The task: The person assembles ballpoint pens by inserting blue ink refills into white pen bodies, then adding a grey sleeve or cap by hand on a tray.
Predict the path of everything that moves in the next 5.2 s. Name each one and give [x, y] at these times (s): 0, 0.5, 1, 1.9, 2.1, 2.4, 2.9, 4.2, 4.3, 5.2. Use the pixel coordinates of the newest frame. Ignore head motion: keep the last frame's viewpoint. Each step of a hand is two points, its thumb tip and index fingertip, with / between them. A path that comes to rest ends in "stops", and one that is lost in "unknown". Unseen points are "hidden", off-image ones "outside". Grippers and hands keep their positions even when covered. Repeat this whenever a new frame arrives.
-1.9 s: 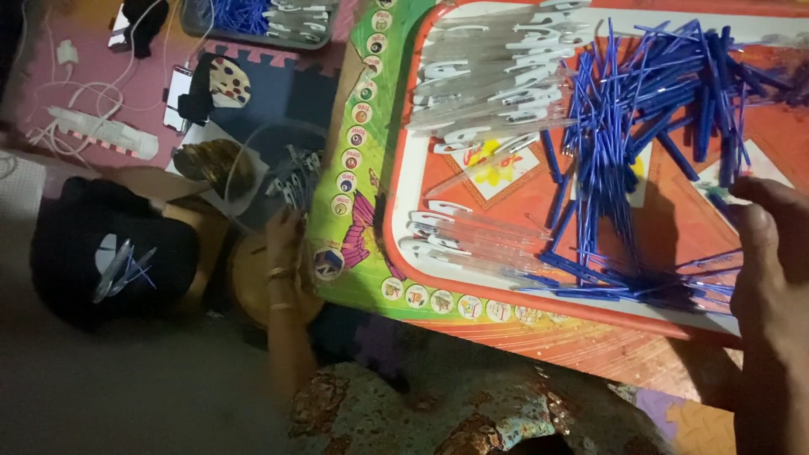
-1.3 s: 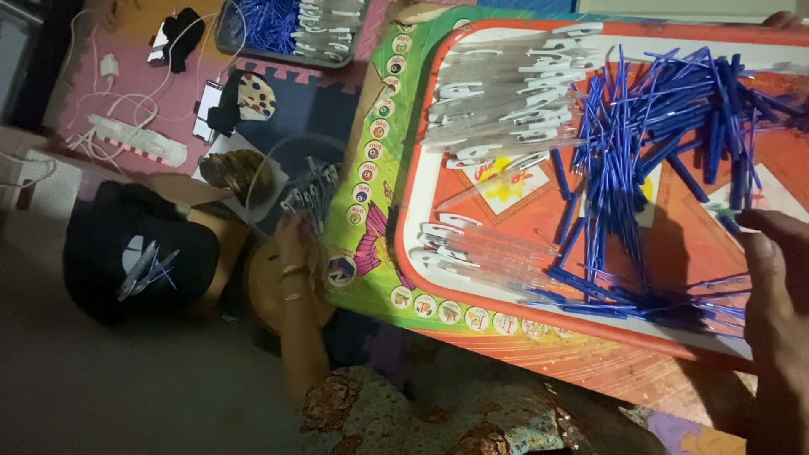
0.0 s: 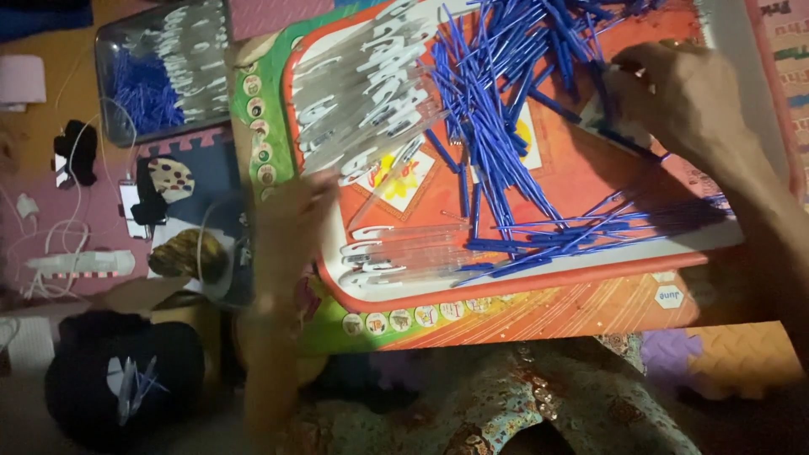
clear pen barrel with white clip: [389, 177] [400, 170] [419, 185] [423, 178] [424, 176] [426, 177] hidden hidden hidden [418, 173]
thin blue ink refill: hidden hidden hidden hidden hidden [671, 50] [590, 161] [632, 164] [630, 164] [607, 161]
left hand: [334, 189]/[336, 169] [401, 179]/[392, 166] [427, 195]/[416, 183] [427, 196]/[426, 168] [430, 190]/[433, 164] [436, 185]/[440, 164] [523, 165]/[533, 147] [500, 143]/[509, 138] [499, 147]/[512, 139] [422, 176]/[427, 157]
right hand: [609, 71]/[616, 70] [678, 112]/[706, 112] [578, 184]/[576, 159] [667, 55]/[655, 45] [615, 65]/[662, 84] [622, 65]/[663, 75] [531, 170]/[550, 147] [619, 161]/[613, 168] [617, 162]/[607, 168] [591, 159]/[566, 149]

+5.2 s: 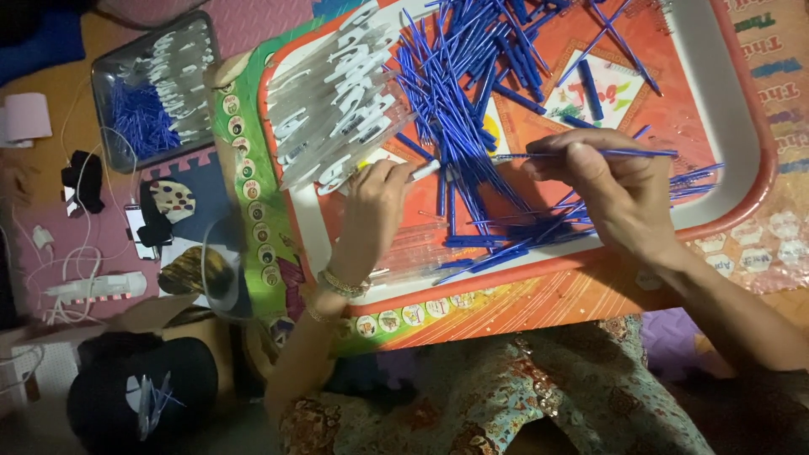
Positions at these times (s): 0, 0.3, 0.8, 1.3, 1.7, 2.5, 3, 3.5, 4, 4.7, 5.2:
clear pen barrel with white clip: [407, 178] [436, 186] [467, 188] [443, 170] [461, 185] [457, 191] [462, 192] [466, 197] [470, 200] [473, 198] [233, 218]
thin blue ink refill: [588, 153] [570, 172] hidden hidden hidden hidden hidden hidden hidden hidden hidden
thick dark blue pen tube: [590, 90] [590, 90] [590, 90] [589, 89] [567, 108] [542, 133] [537, 140] [536, 153] [535, 165] hidden hidden
left hand: [411, 180]/[414, 162] [443, 193]/[447, 171] [478, 196]/[483, 171] [453, 176]/[459, 126] [478, 193]/[487, 148] [494, 194]/[492, 146] [495, 196]/[503, 153] [498, 206]/[503, 162] [501, 208]/[515, 171] [504, 206]/[502, 200] [241, 221]/[242, 199]
right hand: [571, 153]/[546, 144] [552, 174]/[529, 165] [544, 205]/[533, 107] [614, 100]/[607, 74] [542, 146]/[568, 120] [553, 131]/[559, 115] [547, 140]/[561, 113] [546, 148]/[539, 127] [526, 176]/[536, 152] [515, 184]/[501, 164] [609, 121]/[599, 88]

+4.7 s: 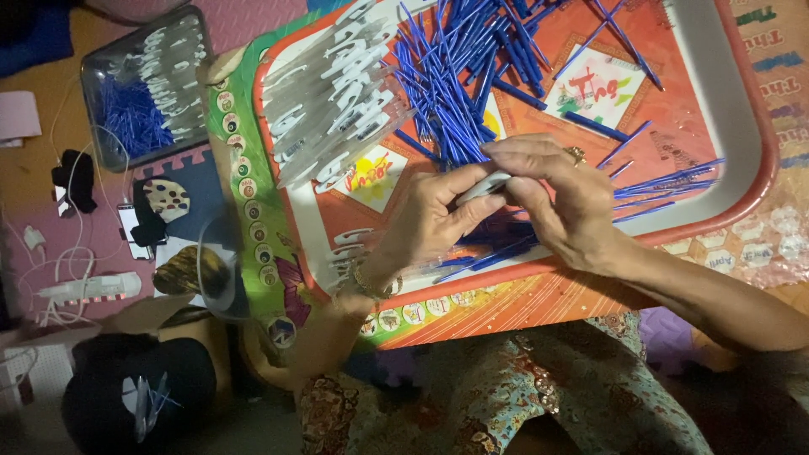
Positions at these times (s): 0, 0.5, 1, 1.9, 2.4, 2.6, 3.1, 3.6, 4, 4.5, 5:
clear pen barrel with white clip: [470, 193] [228, 215] hidden hidden hidden hidden hidden hidden hidden hidden hidden
thick dark blue pen tube: [520, 95] [520, 95] [520, 95] [520, 95] [520, 95] [520, 95] [533, 100] [537, 137] [548, 146] stops
left hand: [501, 201]/[499, 195] [236, 218]/[236, 196] [217, 279]/[219, 275] [171, 171]/[145, 154] [494, 115]/[505, 87] [499, 128]/[514, 102] [501, 129]/[512, 99] [503, 141]/[512, 131] [516, 158]/[520, 134] [531, 129]/[539, 115] [539, 149]/[550, 123]
right hand: [512, 179]/[498, 159] [606, 114]/[596, 82] [561, 136]/[558, 119] [547, 45]/[548, 34] [559, 54]/[554, 51] [549, 33]/[559, 30] [540, 60]/[550, 65] [658, 36]/[651, 48] [606, 40]/[582, 27] [599, 135]/[560, 108] [616, 80]/[611, 54]

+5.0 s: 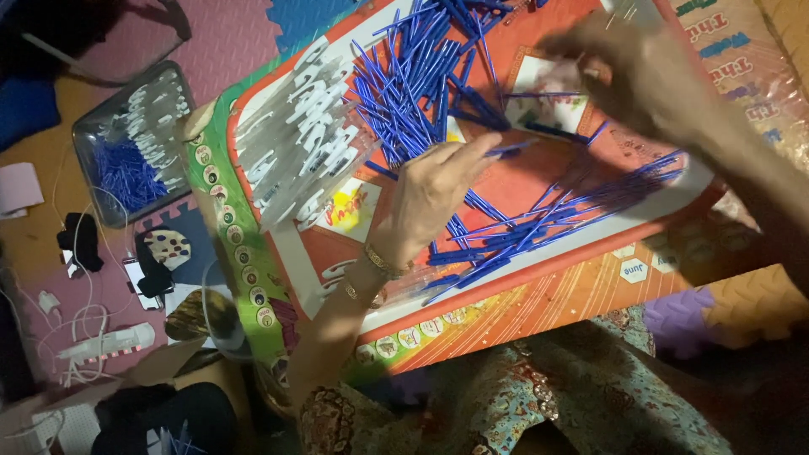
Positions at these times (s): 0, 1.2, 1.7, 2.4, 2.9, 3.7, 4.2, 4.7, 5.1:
thin blue ink refill: [499, 152] [463, 142] [465, 146] [463, 155] [480, 172] [397, 112] [402, 99] [521, 113] [551, 90]
thick dark blue pen tube: [491, 163] [491, 163] [491, 163] [491, 163] [486, 160] [482, 157] [503, 155] stops
left hand: [493, 162]/[495, 138] [455, 150]/[466, 132] [455, 150]/[467, 134] [449, 148]/[474, 140] [470, 165]/[482, 156] [424, 126]/[430, 111] [439, 132]/[443, 115] [506, 143]/[508, 121] [518, 149]/[510, 114]
right hand: [553, 87]/[545, 63] [585, 65]/[583, 64] [547, 130]/[540, 122] [531, 152]/[520, 140] [492, 176]/[486, 169] [509, 150]/[509, 146] [507, 159]/[492, 137] [516, 144]/[520, 125] [527, 130]/[534, 124]

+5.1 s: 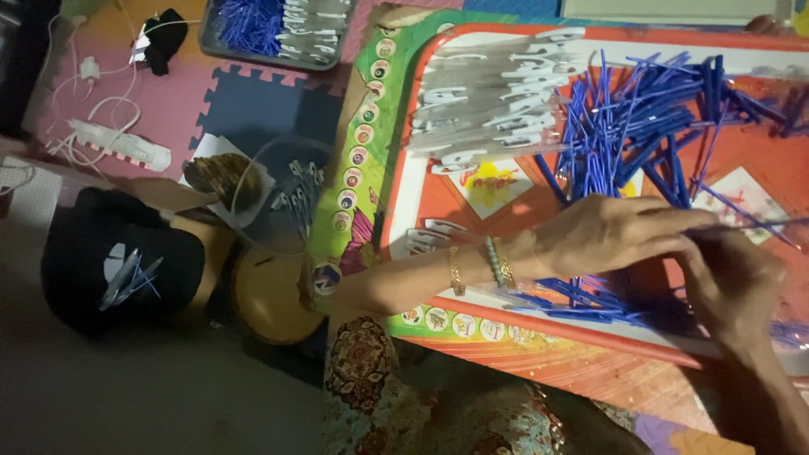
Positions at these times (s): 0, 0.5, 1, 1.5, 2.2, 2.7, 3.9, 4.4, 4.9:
thin blue ink refill: [746, 226] [803, 221] [801, 226] [787, 224] [804, 225] outside [686, 160] hidden hidden
clear pen barrel with white clip: hidden hidden hidden hidden hidden [512, 153] [592, 176] [600, 171] [607, 180]
thick dark blue pen tube: hidden [671, 189] [671, 189] [671, 189] [671, 189] [671, 189] hidden [653, 191] [699, 193]
left hand: [680, 252]/[716, 223] [582, 177]/[597, 159] [568, 213]/[581, 192] [521, 175]/[543, 174] [548, 171]/[557, 156] [523, 137]/[522, 116] [618, 187]/[629, 159] [614, 171]/[635, 148] [626, 190]/[646, 168]
right hand: [680, 240]/[685, 238] [768, 212]/[743, 212] [731, 216]/[709, 214] [717, 217]/[694, 219] [728, 218]/[719, 211] [746, 212]/[733, 207] [671, 200]/[712, 120] [655, 207]/[665, 186] [685, 216]/[685, 207]

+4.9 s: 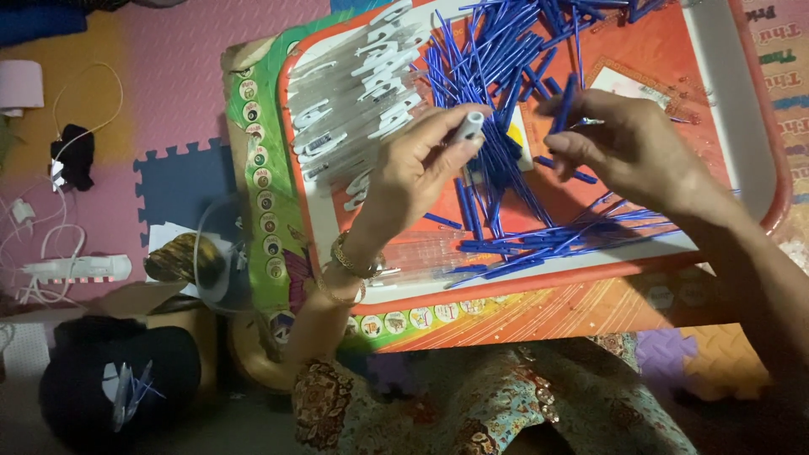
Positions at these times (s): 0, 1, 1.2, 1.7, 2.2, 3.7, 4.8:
clear pen barrel with white clip: [455, 142] [465, 175] [462, 175] [457, 181] [458, 177] [460, 178] [361, 148]
thick dark blue pen tube: [562, 111] [555, 116] [551, 118] [540, 126] [537, 124] [509, 127] [381, 109]
left hand: [473, 145]/[485, 115] [494, 184]/[499, 139] [485, 183]/[497, 139] [472, 183]/[495, 142] [473, 176]/[500, 134] [473, 157]/[510, 142] [367, 153]/[379, 137]
right hand: [551, 141]/[550, 132] [544, 124]/[538, 100] [547, 122]/[545, 98] [538, 128]/[531, 97] [534, 125]/[531, 99] [519, 122]/[514, 108] [606, 343]/[572, 330]

